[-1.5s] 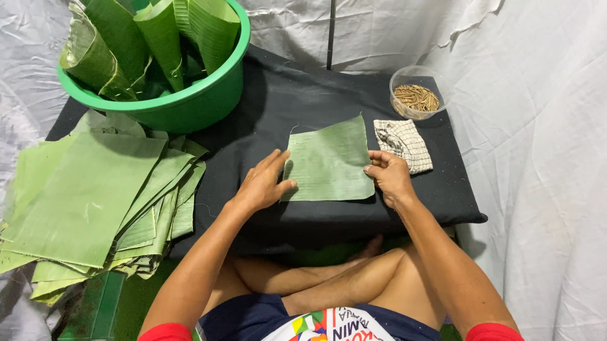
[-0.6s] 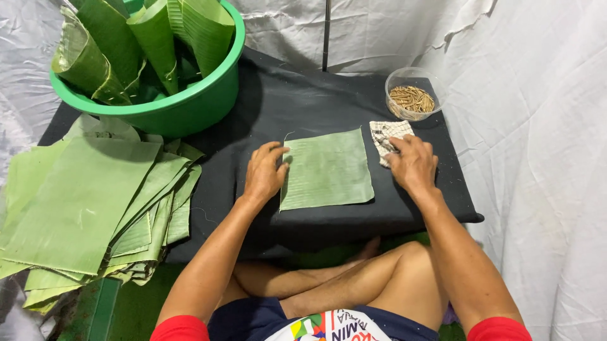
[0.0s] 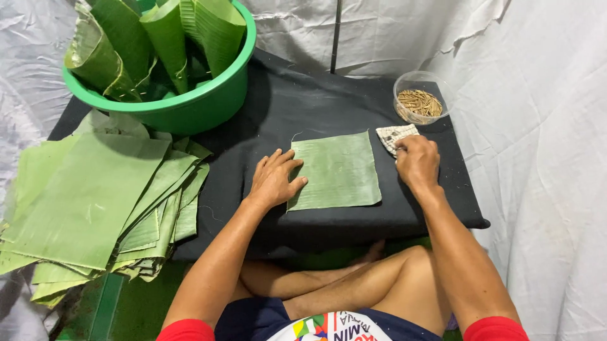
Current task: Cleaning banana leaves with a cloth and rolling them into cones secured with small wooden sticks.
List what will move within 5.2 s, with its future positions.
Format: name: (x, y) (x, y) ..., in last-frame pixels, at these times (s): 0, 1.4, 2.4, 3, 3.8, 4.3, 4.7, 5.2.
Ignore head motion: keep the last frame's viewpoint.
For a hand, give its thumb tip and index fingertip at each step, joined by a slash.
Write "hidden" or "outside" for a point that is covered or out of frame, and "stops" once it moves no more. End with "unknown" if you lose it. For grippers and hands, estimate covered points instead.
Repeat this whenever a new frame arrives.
square green banana leaf piece: (335, 171) (338, 171) (339, 168) (337, 172) (334, 171) (335, 173) (327, 180) (327, 184)
white checkered cloth: (396, 138) (316, 157) (313, 177) (441, 176) (427, 169) stops
left hand: (304, 181)/(300, 162) (293, 177)/(296, 159) (293, 176)/(296, 157) (295, 178)/(298, 157) (325, 184)/(323, 161) (324, 185)/(317, 159) (308, 154)/(312, 144) (318, 158)/(327, 151)
right hand: (401, 152)/(397, 147) (313, 160)/(314, 150) (309, 184)/(307, 173) (405, 155)/(404, 143) (360, 140)/(360, 133) (356, 166)/(354, 146) (359, 164)/(345, 162) (367, 168)/(350, 163)

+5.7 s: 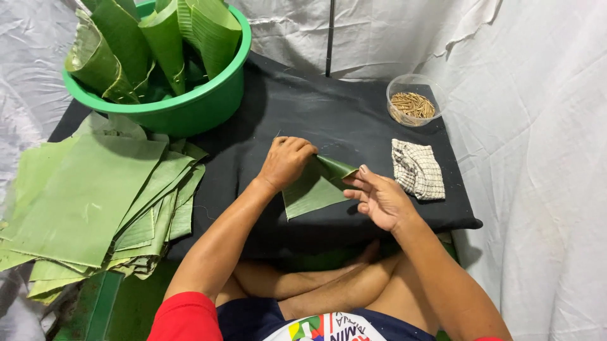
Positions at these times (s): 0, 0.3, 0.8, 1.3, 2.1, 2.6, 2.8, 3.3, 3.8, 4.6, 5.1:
square green banana leaf piece: (319, 184) (321, 183) (317, 187) (325, 189) (327, 189) (329, 186) (327, 187) (328, 186) (329, 184) (334, 184) (336, 180)
left hand: (313, 154)/(314, 152) (308, 154)/(310, 155) (291, 168)/(302, 156) (289, 167)/(300, 156) (297, 161)/(298, 156) (300, 165)/(298, 157) (296, 165)/(296, 157) (303, 230)/(318, 202) (321, 222)/(325, 195) (315, 195)/(310, 180) (327, 220)/(326, 203)
right hand: (364, 166)/(353, 173) (353, 169)/(354, 168) (349, 178)/(348, 176) (344, 185)/(344, 179) (355, 190)/(350, 199) (346, 183)/(344, 177) (345, 185)/(342, 185) (344, 183)/(342, 184) (347, 181)/(343, 188) (347, 183)/(345, 187) (351, 180)/(348, 187)

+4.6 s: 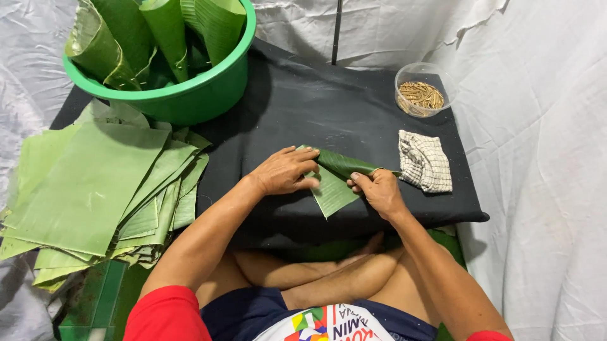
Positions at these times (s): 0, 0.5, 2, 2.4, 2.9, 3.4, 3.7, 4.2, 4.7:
square green banana leaf piece: (338, 176) (340, 172) (334, 179) (330, 183) (328, 184) (329, 183) (331, 182) (335, 169) (334, 193)
left hand: (318, 187)/(313, 172) (331, 213)/(330, 195) (306, 179)/(325, 158) (312, 205)/(320, 170) (313, 214)/(312, 199) (322, 205)/(319, 182) (320, 199)/(318, 180) (325, 198)/(317, 176) (334, 212)/(344, 216)
right hand: (352, 175)/(350, 179) (356, 172)/(352, 179) (354, 180)/(350, 188) (355, 190)/(365, 205) (354, 189)/(357, 198) (340, 197)/(327, 165) (337, 192)/(334, 168) (353, 175)/(353, 171) (366, 178)/(356, 180)

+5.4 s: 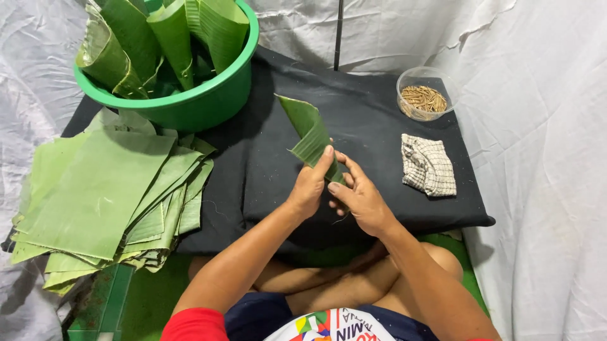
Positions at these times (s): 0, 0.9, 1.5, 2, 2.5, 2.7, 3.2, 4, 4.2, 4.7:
square green banana leaf piece: (315, 144) (325, 171) (323, 174) (325, 177) (328, 182) (328, 184) (327, 186) (325, 187) (324, 181) (323, 179)
left hand: (330, 148)/(342, 154) (307, 160)/(312, 116) (309, 168)/(306, 119) (307, 151)/(307, 119) (317, 164)/(315, 125) (319, 170)/(313, 124) (318, 169)/(313, 125) (334, 167)/(328, 133) (321, 172)/(327, 131) (320, 160)/(314, 124)
right hand: (332, 186)/(338, 155) (342, 196)/(339, 161) (346, 198)/(337, 173) (338, 196)/(331, 169) (336, 194)/(333, 170) (333, 198)/(333, 170) (329, 201)/(331, 169) (322, 202)/(322, 175) (326, 193)/(324, 168) (322, 198)/(322, 162)

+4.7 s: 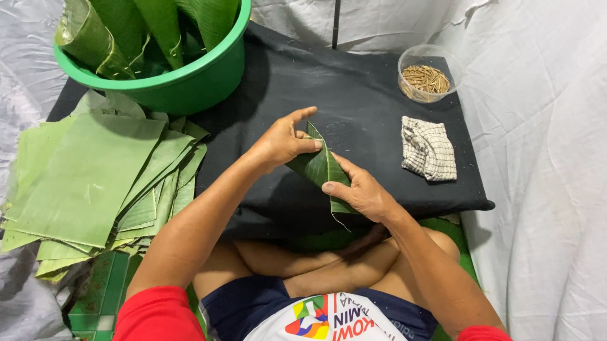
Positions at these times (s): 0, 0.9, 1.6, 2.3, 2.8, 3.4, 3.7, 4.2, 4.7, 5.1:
square green banana leaf piece: (322, 168) (324, 166) (327, 160) (330, 134) (361, 119) (354, 106) (364, 97) (363, 90) stops
left hand: (319, 148)/(313, 110) (319, 154)/(318, 112) (322, 141)/(308, 91) (346, 132)/(306, 111) (357, 175)/(328, 133) (357, 149)/(346, 128) (369, 134)/(360, 118) (372, 123)/(361, 111) stops
right hand: (321, 188)/(322, 150) (323, 194)/(329, 149) (323, 189)/(333, 145) (323, 169)/(331, 161) (343, 138)/(345, 142) (373, 119)/(373, 113) (445, 84)/(444, 75) (425, 84)/(420, 85) (424, 83)/(426, 81) (431, 88)/(433, 86)

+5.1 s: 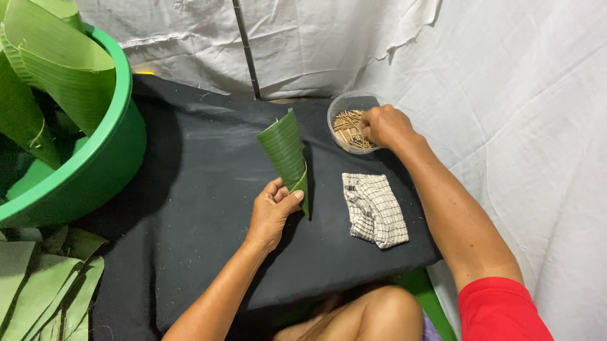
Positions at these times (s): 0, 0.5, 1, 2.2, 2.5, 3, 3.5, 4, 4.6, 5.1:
square green banana leaf piece: (287, 157) (288, 158) (288, 157) (288, 159) (286, 158) (266, 162) (252, 193) (251, 200) (254, 205) (256, 206)
small wooden stick: hidden hidden (367, 122) (362, 120) (364, 115) (327, 166) (266, 252) (264, 269) (267, 263) (270, 267)
left hand: (302, 195)/(291, 177) (302, 195)/(293, 178) (302, 194)/(292, 176) (302, 195)/(293, 177) (301, 195)/(291, 177) (282, 205)/(277, 185) (254, 245)/(249, 213) (258, 255)/(251, 219) (261, 261)/(253, 224) (261, 262)/(261, 228)
right hand: (365, 134)/(366, 132) (357, 128)/(358, 127) (366, 104)/(367, 100) (366, 106)/(365, 101) (368, 112)/(372, 104) (322, 190)/(317, 180) (274, 255)/(271, 253) (273, 265)/(265, 267) (279, 263)/(276, 265) (277, 265)/(275, 267)

